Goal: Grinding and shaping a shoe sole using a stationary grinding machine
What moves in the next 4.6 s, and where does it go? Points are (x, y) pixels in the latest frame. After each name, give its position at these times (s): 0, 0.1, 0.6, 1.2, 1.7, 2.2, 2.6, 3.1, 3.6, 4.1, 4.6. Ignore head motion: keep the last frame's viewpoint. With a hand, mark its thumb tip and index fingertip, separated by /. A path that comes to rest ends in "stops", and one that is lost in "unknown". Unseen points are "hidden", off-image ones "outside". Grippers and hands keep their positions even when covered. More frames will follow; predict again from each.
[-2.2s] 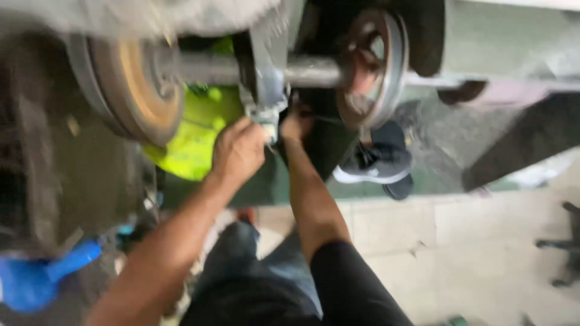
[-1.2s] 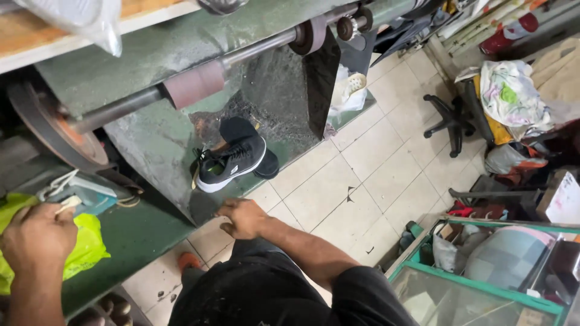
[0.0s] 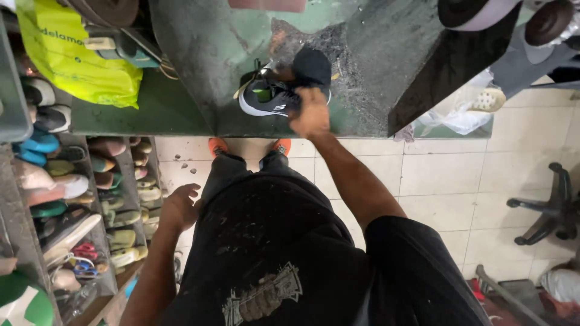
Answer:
black sneaker with white sole: (279, 98) (279, 98) (278, 109) (307, 149) (404, 152) (382, 110) (393, 87) (405, 74) (406, 77) (420, 81) (413, 81)
left hand: (202, 199)/(198, 186) (201, 204)/(197, 191) (212, 160)/(197, 140) (307, 143)/(303, 110) (384, 178)/(395, 147) (378, 144)/(371, 83) (384, 120)/(389, 53) (406, 96)/(402, 31) (410, 101)/(399, 37) (427, 104)/(410, 40) (427, 101)/(410, 33)
right hand: (290, 111)/(297, 89) (269, 115)/(270, 89) (251, 146)/(254, 149) (302, 174)/(325, 160) (383, 163)/(421, 138) (390, 131)/(416, 91) (403, 102)/(434, 63) (412, 75)/(443, 36) (421, 74)/(448, 40) (420, 88)/(450, 48) (430, 76)/(448, 37)

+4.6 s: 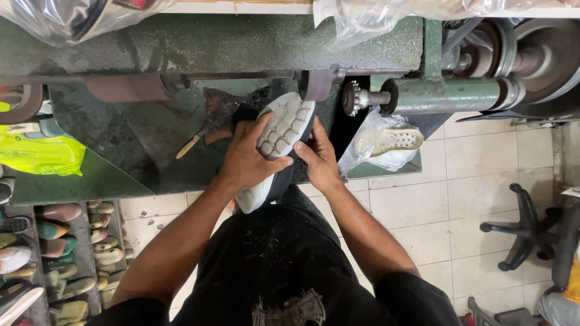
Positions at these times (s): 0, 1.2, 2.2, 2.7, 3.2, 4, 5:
black sneaker with white sole: (278, 148) (269, 154) (271, 156) (276, 151) (284, 136) (287, 160) (322, 147)
left hand: (293, 163)/(271, 110) (284, 168)/(267, 109) (295, 166)/(269, 108) (287, 161)/(271, 108) (294, 130)/(275, 90) (286, 154)/(259, 122) (308, 125)/(303, 96)
right hand: (296, 141)/(309, 109) (300, 136)/(302, 109) (307, 123)/(301, 103) (310, 117)/(300, 100) (306, 98)/(287, 97) (296, 229)/(317, 163) (329, 199)/(349, 147)

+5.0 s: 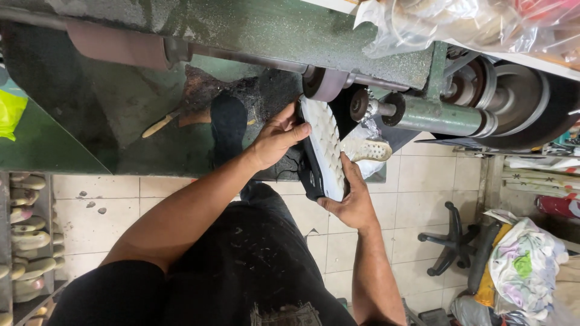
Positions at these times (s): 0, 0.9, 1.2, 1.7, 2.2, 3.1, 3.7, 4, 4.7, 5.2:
black sneaker with white sole: (322, 149) (328, 157) (326, 151) (331, 155) (328, 169) (322, 173) (317, 160) (321, 166) (302, 146) (300, 145)
left hand: (314, 126)/(311, 97) (302, 115)/(311, 99) (296, 103)/(311, 95) (299, 98)/(321, 99) (292, 117)/(313, 106) (291, 125)/(305, 105) (284, 112)/(304, 100) (298, 130)/(306, 102) (269, 105)/(282, 90) (266, 106)/(278, 90)
right hand: (319, 201)/(346, 153) (327, 216)/(354, 165) (325, 213)/(350, 162) (329, 222)/(355, 167) (326, 242)/(349, 189) (317, 249)/(341, 198) (307, 234)/(334, 186) (308, 245)/(338, 193) (290, 216)/(343, 168) (289, 210)/(342, 163)

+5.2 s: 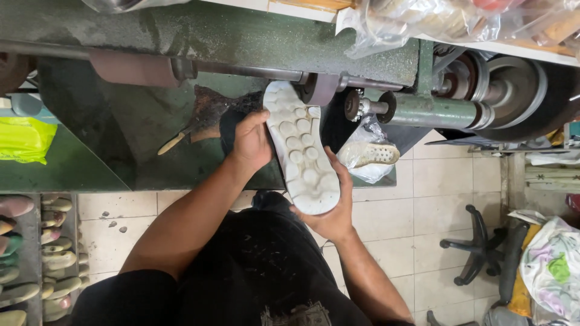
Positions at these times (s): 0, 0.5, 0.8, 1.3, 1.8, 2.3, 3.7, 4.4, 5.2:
black sneaker with white sole: (300, 148) (296, 134) (299, 157) (302, 147) (327, 171) (332, 141) (335, 147) (320, 154) (305, 165)
left hand: (267, 114)/(278, 99) (268, 100)/(279, 87) (268, 120)/(282, 104) (273, 112)/(284, 97) (291, 126)/(313, 117) (299, 95)/(323, 101) (306, 113)/(321, 114) (286, 114)/(310, 110) (269, 122)/(296, 114)
right hand: (291, 208)/(338, 160) (286, 187)/(328, 144) (290, 216)/(333, 173) (293, 203)/(333, 164) (313, 229)/(357, 198) (317, 184)/(362, 153) (318, 195)/(366, 166) (311, 211)/(350, 177) (301, 230)/(336, 196)

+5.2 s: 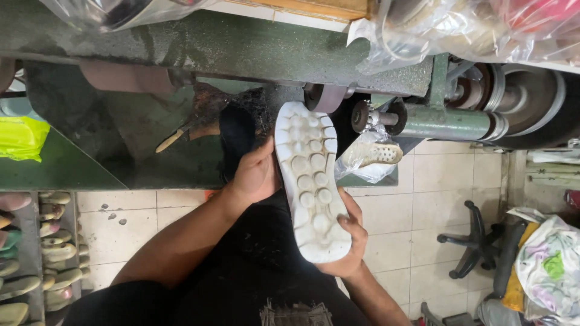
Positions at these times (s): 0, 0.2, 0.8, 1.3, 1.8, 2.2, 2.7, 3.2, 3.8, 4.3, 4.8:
black sneaker with white sole: (310, 181) (305, 164) (326, 180) (337, 159) (332, 152) (331, 137) (341, 185) (331, 143) (316, 175) (278, 182) (285, 169)
left hand: (273, 135)/(301, 125) (277, 124)/(300, 116) (293, 134)/(316, 134) (302, 111)/(330, 122) (302, 109)/(321, 118) (310, 97)/(321, 109) (307, 140)/(329, 138) (305, 103)/(316, 113) (299, 143)/(306, 137) (260, 198)/(263, 152) (271, 197)/(274, 141)
right hand: (305, 250)/(342, 219) (292, 232)/(336, 200) (308, 244)/(357, 216) (320, 205)/(368, 178) (313, 193)/(359, 164) (314, 177)/(359, 150) (320, 244)/(370, 215) (310, 183)/(356, 159) (291, 227)/(337, 207) (327, 168)/(313, 145) (320, 144)/(316, 125)

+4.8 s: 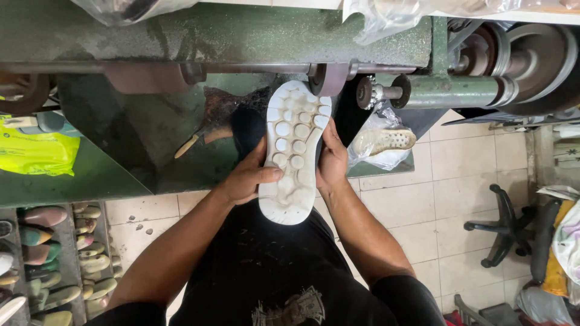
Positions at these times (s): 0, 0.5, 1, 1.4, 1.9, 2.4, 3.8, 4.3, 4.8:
black sneaker with white sole: (294, 151) (302, 123) (302, 126) (300, 177) (312, 159) (313, 126) (334, 137) (322, 107) (335, 134)
left hand: (283, 176)/(281, 125) (301, 130)/(291, 94) (305, 140)/(289, 104) (295, 215)/(270, 154) (299, 200)/(281, 140) (311, 145)/(284, 104) (330, 170)/(302, 118) (321, 112)/(298, 84) (334, 167)/(304, 114)
right hand: (326, 125)/(320, 107) (317, 97)/(309, 96) (321, 101)/(314, 94) (329, 151)/(327, 130) (337, 136)/(334, 117) (331, 99)/(326, 86) (350, 113)/(331, 104) (345, 90)/(322, 86) (354, 110)/(327, 104)

